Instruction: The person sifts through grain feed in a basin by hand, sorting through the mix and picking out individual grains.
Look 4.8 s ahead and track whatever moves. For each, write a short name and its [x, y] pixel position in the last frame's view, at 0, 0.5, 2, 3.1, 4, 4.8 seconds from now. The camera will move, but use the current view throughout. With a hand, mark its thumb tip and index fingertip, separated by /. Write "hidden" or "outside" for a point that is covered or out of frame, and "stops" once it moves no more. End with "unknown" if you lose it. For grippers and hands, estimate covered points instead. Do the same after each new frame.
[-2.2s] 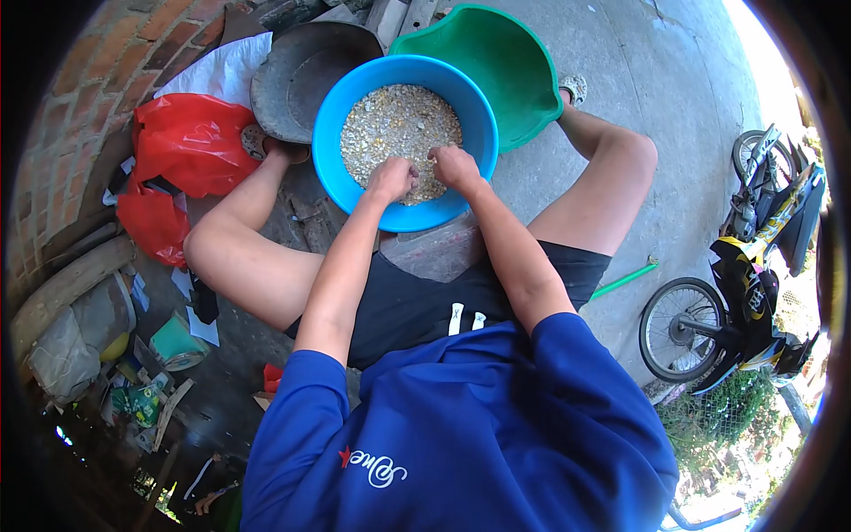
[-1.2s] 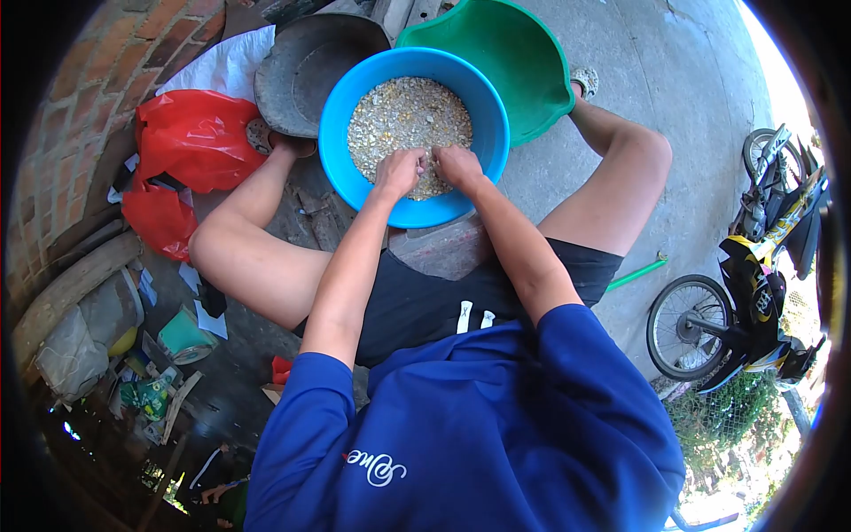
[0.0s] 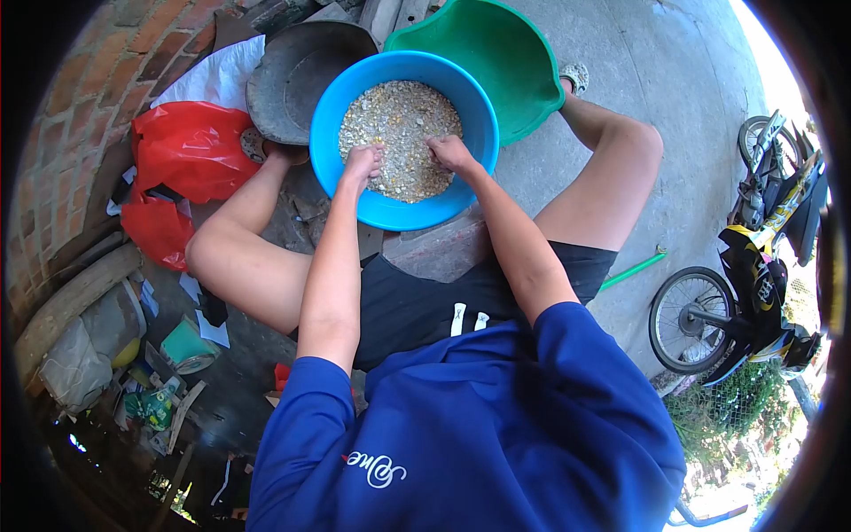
left hand: [379, 147]/[386, 145] [375, 142]/[375, 139] [395, 167]/[395, 163] [398, 156]/[392, 160] [383, 129]/[391, 122] [401, 168]/[405, 165]
right hand: [422, 138]/[427, 159] [425, 136]/[426, 153] [429, 175]/[422, 175] [419, 160]/[420, 161] [426, 141]/[414, 142] [429, 164]/[428, 162]

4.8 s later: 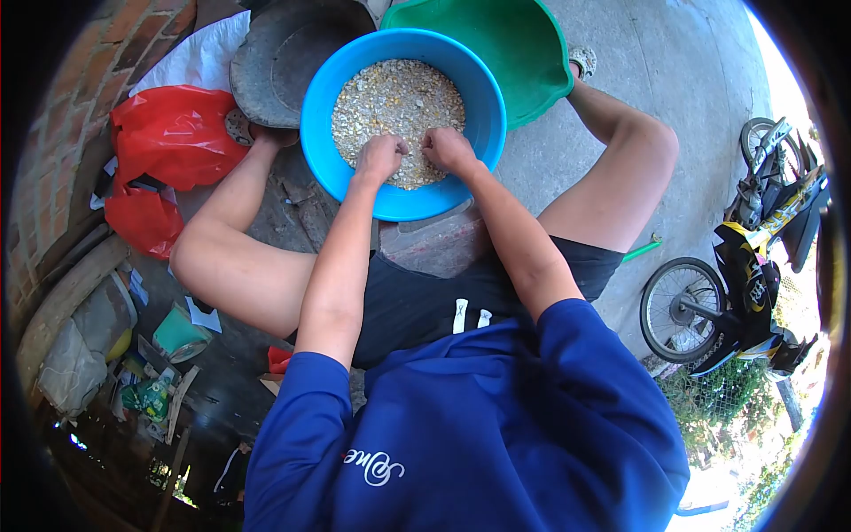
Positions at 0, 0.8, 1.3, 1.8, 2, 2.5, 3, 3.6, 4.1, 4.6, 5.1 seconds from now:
left hand: [399, 154]/[403, 150] [411, 143]/[405, 145] [407, 119]/[412, 128] [403, 113]/[406, 130] [401, 112]/[400, 131] [400, 120]/[403, 133] [404, 139]/[402, 137] [401, 124]/[400, 146] [392, 120]/[405, 138] [394, 121]/[401, 137] [397, 126]/[390, 135]
right hand: [430, 149]/[428, 147] [419, 131]/[423, 142] [412, 120]/[410, 127] [408, 121]/[408, 128] [416, 115]/[411, 125] [424, 134]/[425, 132] [418, 142]/[419, 136] [404, 141]/[410, 138] [395, 145]/[397, 148] [406, 127]/[408, 127] [440, 119]/[440, 114]

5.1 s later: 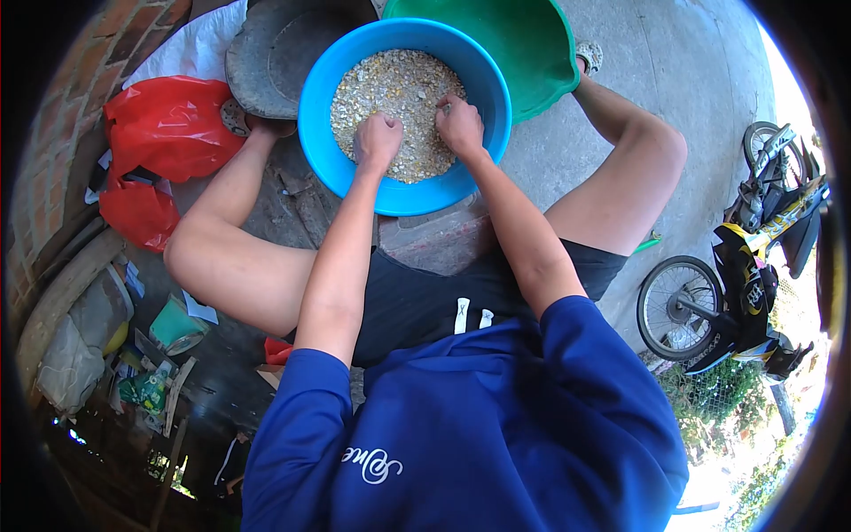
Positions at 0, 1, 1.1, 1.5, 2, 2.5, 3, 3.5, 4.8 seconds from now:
left hand: [399, 119]/[391, 128] [400, 97]/[393, 90] [402, 99]/[396, 90] [403, 97]/[398, 91] [404, 98]/[402, 95] [403, 98]/[403, 97] [428, 87]/[419, 96] [420, 100]/[424, 101] [373, 120]/[371, 114]
right hand: [443, 112]/[443, 107] [434, 112]/[440, 114] [433, 112]/[439, 115] [431, 106]/[435, 117] [423, 111]/[437, 131] [439, 97]/[446, 111] [443, 99]/[432, 105] [425, 96]/[420, 110] [410, 146]/[425, 155]

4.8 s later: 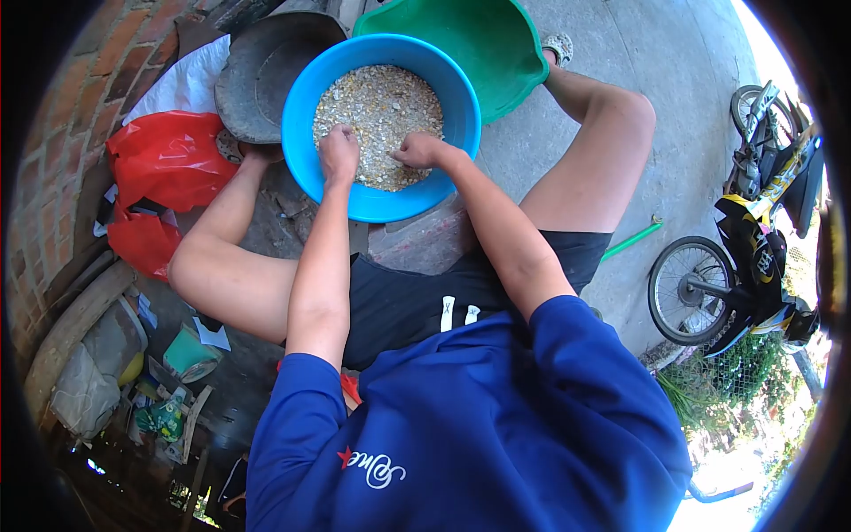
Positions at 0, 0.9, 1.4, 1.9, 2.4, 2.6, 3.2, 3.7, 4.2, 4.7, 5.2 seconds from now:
left hand: [351, 135]/[349, 129] [357, 132]/[355, 133] [353, 127]/[349, 135] [354, 132]/[353, 130] [359, 138]/[357, 134] [361, 137]/[357, 135] [368, 140]/[363, 140] [364, 136]/[362, 135] [369, 129]/[361, 133] [363, 122]/[357, 130] [374, 105]/[393, 110]
right hand: [389, 155]/[405, 162] [397, 143]/[407, 152] [398, 128]/[395, 126] [394, 137]/[397, 133] [395, 136]/[399, 134] [395, 133]/[399, 132] [407, 95]/[411, 112] [410, 104]/[414, 123] [415, 103]/[419, 123] [414, 109]/[418, 131] [365, 98]/[373, 114]

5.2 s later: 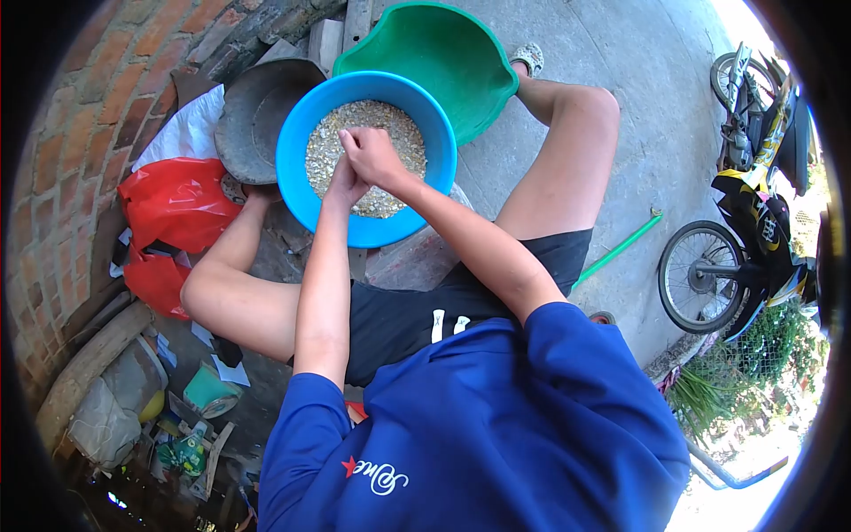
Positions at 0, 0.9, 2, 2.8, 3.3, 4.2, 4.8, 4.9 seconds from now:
left hand: [355, 138]/[372, 141] [340, 149]/[364, 147] [230, 141]/[243, 126] [221, 162]/[232, 153] [307, 144]/[312, 134] [330, 161]/[328, 143] [341, 161]/[345, 156] [351, 164]/[355, 160]
right hand: [341, 133]/[352, 146] [324, 161]/[339, 168] [344, 131]/[338, 134] [359, 137]/[355, 141] [395, 157]/[392, 142] [389, 154]/[380, 133] [397, 146]/[394, 143] [391, 154]/[387, 151]

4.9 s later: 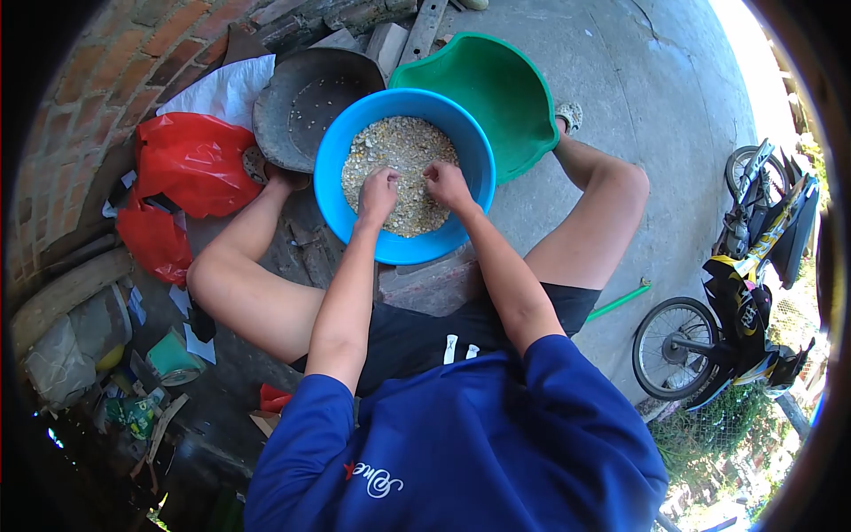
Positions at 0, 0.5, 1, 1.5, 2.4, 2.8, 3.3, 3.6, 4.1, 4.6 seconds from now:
left hand: [391, 178]/[396, 175] [418, 200]/[422, 198] [410, 204]/[410, 203] [417, 203]/[419, 201] [417, 206]/[423, 205] [419, 209]/[419, 207] [421, 199]/[415, 197] [405, 186]/[404, 181] [402, 186]/[408, 189] [398, 192]/[408, 187]
right hand: [431, 179]/[427, 174] [440, 189]/[432, 185] [432, 197]/[435, 195] [442, 185]/[437, 186] [444, 205]/[443, 206] [446, 200]/[444, 197] [445, 207]/[443, 204] [444, 209]/[442, 207] [439, 206]/[440, 208] [415, 196]/[429, 211]

